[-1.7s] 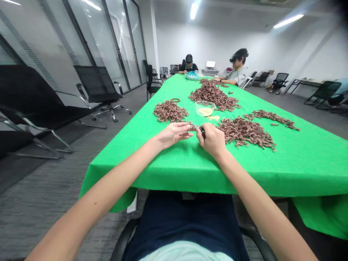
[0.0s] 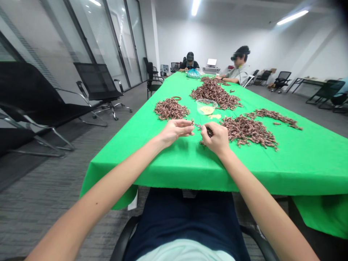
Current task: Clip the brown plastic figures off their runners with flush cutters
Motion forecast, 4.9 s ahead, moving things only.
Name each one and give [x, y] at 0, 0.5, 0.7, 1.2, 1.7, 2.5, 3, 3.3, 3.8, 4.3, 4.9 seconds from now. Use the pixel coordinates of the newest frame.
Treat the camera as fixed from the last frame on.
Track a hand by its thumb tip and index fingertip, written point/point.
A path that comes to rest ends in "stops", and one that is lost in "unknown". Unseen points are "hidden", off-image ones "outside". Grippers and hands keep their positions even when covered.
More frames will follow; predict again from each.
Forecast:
left hand: [195, 129]/[193, 125] [194, 128]/[194, 125] [195, 131]/[194, 125] [195, 129]/[195, 123] [192, 121]/[193, 126] [192, 122]/[193, 126] [194, 130]/[196, 127] [194, 132]/[196, 126] [194, 131]/[194, 126] [192, 130]/[191, 121] [191, 132]/[191, 123]

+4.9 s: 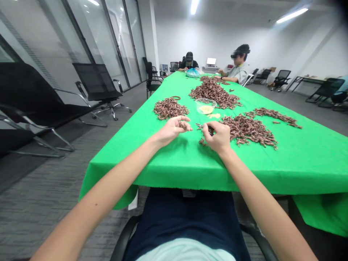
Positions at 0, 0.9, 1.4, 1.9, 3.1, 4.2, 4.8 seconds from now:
black-handled flush cutters: [208, 128] [212, 125] [212, 125] [224, 117] [219, 121] [212, 126] [206, 130]
brown plastic figure on runner: [186, 125] [181, 124] [167, 94] hidden hidden hidden hidden
brown plastic figure on runner: hidden hidden hidden [200, 126] [190, 135] [194, 127] [194, 128]
left hand: [190, 132]/[190, 122] [188, 128]/[183, 125] [171, 87]/[170, 86] [195, 120]/[192, 119] [190, 140]/[193, 136] [195, 133]/[194, 127] [193, 131]/[192, 126]
right hand: [204, 126]/[203, 130] [209, 122]/[208, 128] [208, 122]/[208, 128] [227, 114]/[222, 127] [218, 116]/[218, 129] [206, 122]/[207, 121] [200, 128]/[201, 133]

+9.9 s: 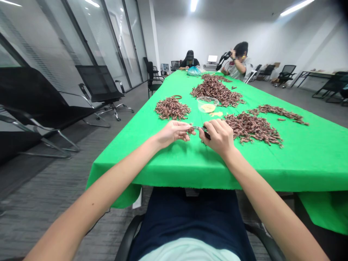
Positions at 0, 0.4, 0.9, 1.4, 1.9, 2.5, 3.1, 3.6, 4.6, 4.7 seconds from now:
black-handled flush cutters: [204, 130] [203, 130] [202, 134] [207, 136] [207, 122] [205, 128] [203, 129] stops
brown plastic figure on runner: [191, 130] [190, 130] [193, 127] [193, 128] [189, 122] [189, 124] [190, 125] stops
left hand: [192, 128]/[194, 131] [193, 129]/[194, 132] [195, 132]/[196, 129] [196, 136]/[196, 131] [193, 128]/[194, 124] [194, 129]/[191, 125] [196, 131]/[193, 127] stops
right hand: [200, 130]/[204, 130] [200, 129]/[203, 133] [202, 126]/[202, 142] [205, 135]/[204, 135] [204, 120]/[203, 125] [203, 126]/[202, 129] [200, 128]/[201, 129] stops

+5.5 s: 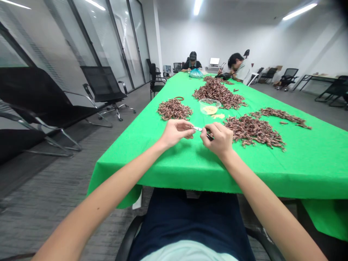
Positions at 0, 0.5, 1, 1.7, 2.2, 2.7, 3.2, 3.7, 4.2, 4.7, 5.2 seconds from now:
black-handled flush cutters: [206, 131] [207, 130] [208, 129] [210, 128] [215, 125] [232, 117] [228, 119] [226, 120] [212, 128] [212, 130] [211, 132]
brown plastic figure on runner: hidden hidden hidden hidden hidden [208, 144] [207, 147] [208, 139] [198, 121] [198, 125] [197, 126]
right hand: [203, 130]/[205, 131] [205, 129]/[205, 129] [207, 128]/[206, 129] [208, 126]/[207, 127] [214, 122]/[212, 125] [234, 114]/[226, 125] [230, 115]/[226, 127] [226, 115]/[222, 128] [207, 125]/[208, 127] [209, 127]/[211, 136] [208, 128]/[214, 139]

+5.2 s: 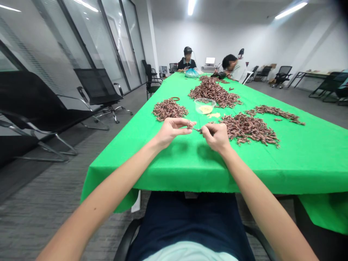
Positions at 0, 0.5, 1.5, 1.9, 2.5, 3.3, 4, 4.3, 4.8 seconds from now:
left hand: [193, 133]/[193, 127] [192, 134]/[193, 128] [192, 127]/[194, 127] [190, 126]/[193, 129] [191, 126]/[193, 129] [193, 131]/[194, 124] [192, 128]/[190, 124] stops
right hand: [202, 128]/[208, 139] [201, 128]/[208, 139] [204, 128]/[204, 128] [204, 129]/[204, 128] [203, 129]/[203, 129] [203, 128]/[202, 131] [205, 127]/[203, 131] [204, 126]/[203, 131] [200, 128]/[201, 129]

